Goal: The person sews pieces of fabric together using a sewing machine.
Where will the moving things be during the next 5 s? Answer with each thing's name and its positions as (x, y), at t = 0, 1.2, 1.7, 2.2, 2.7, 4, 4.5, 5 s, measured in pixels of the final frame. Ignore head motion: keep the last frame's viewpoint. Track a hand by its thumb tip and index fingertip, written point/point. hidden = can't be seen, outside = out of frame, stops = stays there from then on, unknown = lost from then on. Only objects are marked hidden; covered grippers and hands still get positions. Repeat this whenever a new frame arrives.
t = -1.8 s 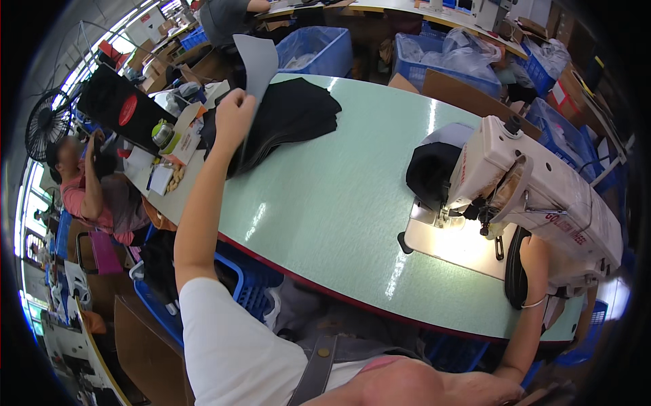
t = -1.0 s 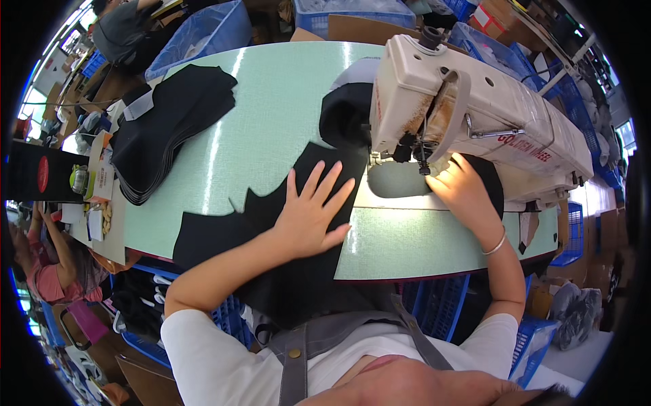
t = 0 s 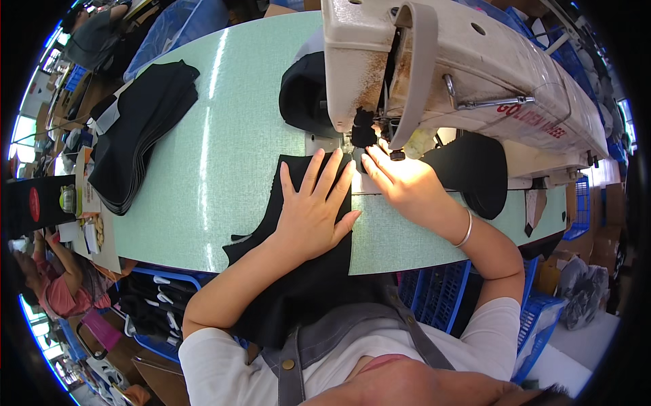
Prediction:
large black fabric panel with grey backing: (300, 259) (298, 244) (296, 241) (296, 236) (294, 200) (284, 146) (277, 126) (279, 112)
oval black fabric sole piece: (437, 167) (446, 161) (457, 163) (428, 221) (391, 233) (377, 188) (371, 174) (366, 164)
left hand: (352, 215)/(347, 168) (353, 195)/(346, 156) (339, 230)/(342, 162) (343, 230)/(343, 164) (343, 233)/(345, 162) (319, 246)/(322, 243) (318, 219)/(321, 217) (325, 196)/(332, 195)
right hand: (384, 183)/(368, 159) (379, 166)/(375, 157) (378, 166)/(369, 152) (385, 175)/(379, 165) (374, 187)/(360, 162) (377, 181)/(365, 163) (378, 173)/(363, 157) (379, 173)/(364, 155)

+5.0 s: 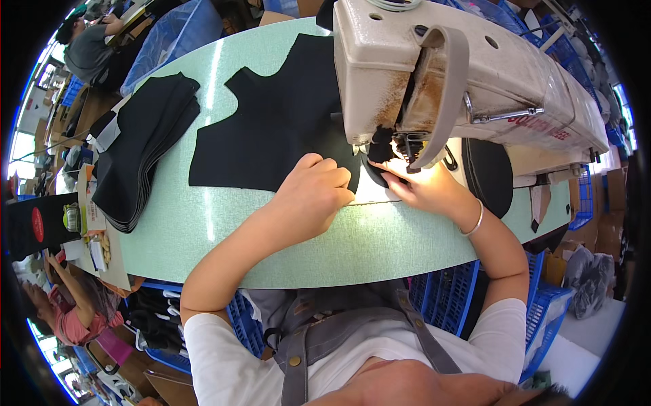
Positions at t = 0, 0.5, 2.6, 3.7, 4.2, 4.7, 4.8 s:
large black fabric panel with grey backing: (285, 122) (286, 108) (285, 135) (285, 140) (288, 146) (292, 143) (293, 142)
oval black fabric sole piece: (374, 171) (371, 158) stops
left hand: (336, 205)/(343, 204) (333, 186)/(350, 178) (342, 178)/(347, 170) (328, 186)/(343, 175) (338, 187)/(356, 169) (341, 195)/(359, 174) (340, 195)/(360, 174)
right hand: (388, 178)/(372, 162) (390, 172)/(384, 161) (381, 169)/(379, 160) (397, 167)/(392, 162) (390, 177)/(378, 166) (385, 183)/(373, 168) (383, 180)/(371, 163)

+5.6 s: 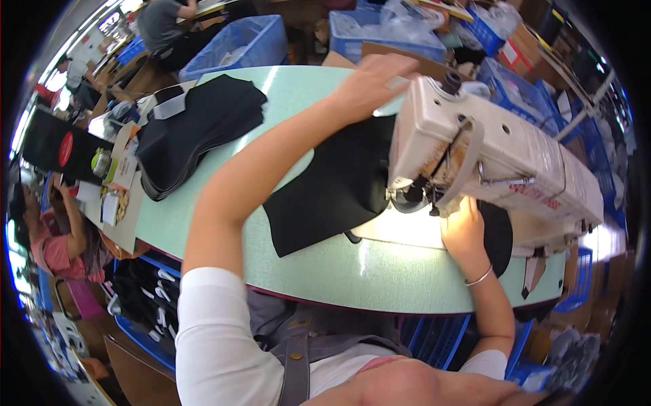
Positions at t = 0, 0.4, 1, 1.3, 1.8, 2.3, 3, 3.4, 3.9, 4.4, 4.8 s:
grey and black sewn fabric bootie: hidden hidden (339, 93) (309, 150) (325, 106) (297, 149) (274, 174) (256, 173) (228, 185) (229, 204) (247, 207)
small thread snips: hidden hidden hidden (464, 193) (461, 197) (471, 198) (351, 190) (345, 175) hidden hidden hidden
left hand: (410, 101)/(420, 81) (443, 117)/(457, 109) (370, 102)/(372, 95) (359, 176)/(350, 170) (372, 130)/(371, 124) (353, 160)/(349, 158) (329, 184)/(325, 178) (325, 183)/(319, 177) (221, 223)/(217, 216) (217, 242)/(204, 225) (253, 229)/(256, 201)
right hand: (449, 216)/(455, 212) (459, 218)/(460, 211) (459, 210)/(462, 203) (463, 197)/(467, 193) (459, 198)/(461, 195) (474, 209)/(476, 202) (354, 192)/(348, 198) (349, 182)/(345, 188) (445, 229)/(454, 212) (339, 259)/(322, 247) (316, 250)/(289, 231)

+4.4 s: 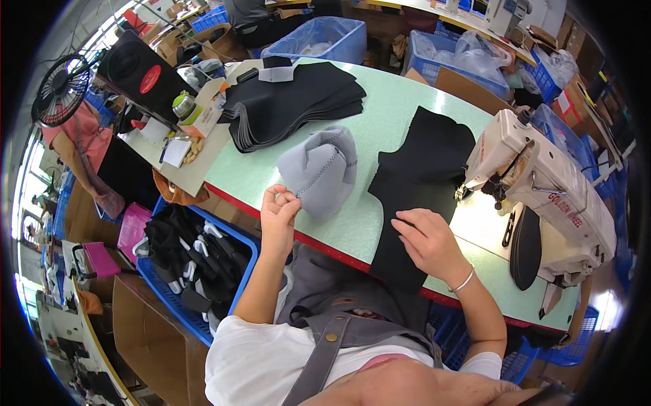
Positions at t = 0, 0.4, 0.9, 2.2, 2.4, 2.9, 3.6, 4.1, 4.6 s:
grey and black sewn fabric bootie: (320, 171) (340, 175) (374, 220) (352, 222) (349, 226) (402, 259) (422, 282) (438, 283) (470, 286)
left hand: (299, 201)/(288, 184) (345, 194)/(346, 174) (376, 261)/(400, 228) (380, 243)/(401, 230) (387, 255)/(407, 242) (408, 295)/(423, 282) (407, 308)/(419, 297) (368, 305)/(373, 297) (388, 302)/(391, 296)
right hand: (408, 238)/(400, 222) (391, 226)/(377, 201) (394, 213)/(388, 198) (355, 296)/(349, 289) (355, 300)/(348, 292) (444, 251)/(448, 223) (473, 260)/(469, 256) (499, 255)/(493, 254) (535, 263)/(528, 261)

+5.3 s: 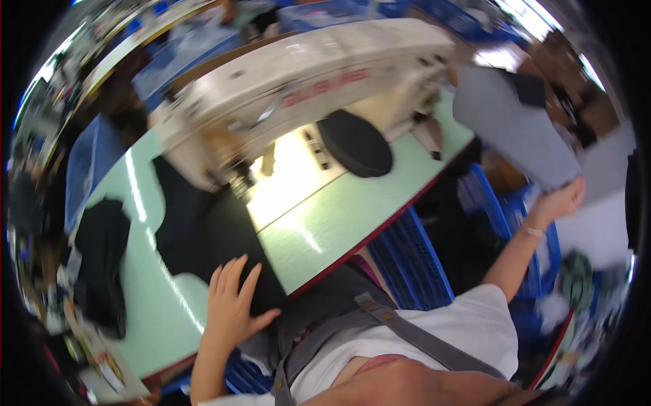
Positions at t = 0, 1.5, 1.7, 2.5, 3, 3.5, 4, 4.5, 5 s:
large black fabric panel with grey backing: (209, 233) (181, 203) (182, 199) (188, 199) (188, 196) (186, 193) (183, 194) (189, 199) (190, 199)
oval black fabric sole piece: hidden hidden hidden hidden hidden hidden (272, 191) (254, 194) hidden
left hand: (274, 313)/(258, 267) (238, 256)/(237, 241) (236, 242)/(239, 220) (240, 229)/(244, 213) (244, 233)/(249, 218) (244, 230)/(248, 214) (237, 233)/(238, 222) (240, 232)/(243, 218) (244, 236)/(249, 217)
right hand: (578, 177)/(575, 170) (435, 155)/(428, 152) (290, 167)/(280, 166) (278, 189)/(267, 190) (281, 203)/(269, 203) (273, 212)/(259, 201) (306, 181)/(304, 180) (289, 201)/(262, 203) (283, 208)/(272, 204)

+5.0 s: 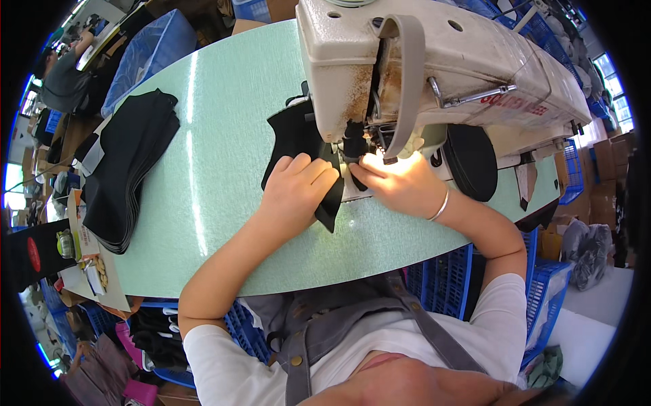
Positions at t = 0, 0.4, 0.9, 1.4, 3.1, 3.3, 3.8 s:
large black fabric panel with grey backing: (297, 137) (299, 132) (298, 132) (298, 135) (300, 134) (298, 131) (294, 118)
left hand: (317, 192)/(333, 175) (320, 189)/(333, 173) (320, 188)/(333, 170) (323, 201)/(334, 186) (315, 203)/(337, 184) (319, 197)/(336, 181) (327, 179)/(331, 171)
right hand: (374, 181)/(365, 172) (363, 183)/(353, 170) (366, 179)/(351, 160) (370, 182)/(359, 164) (362, 188)/(357, 176) (361, 187)/(356, 173) (365, 182)/(353, 167)

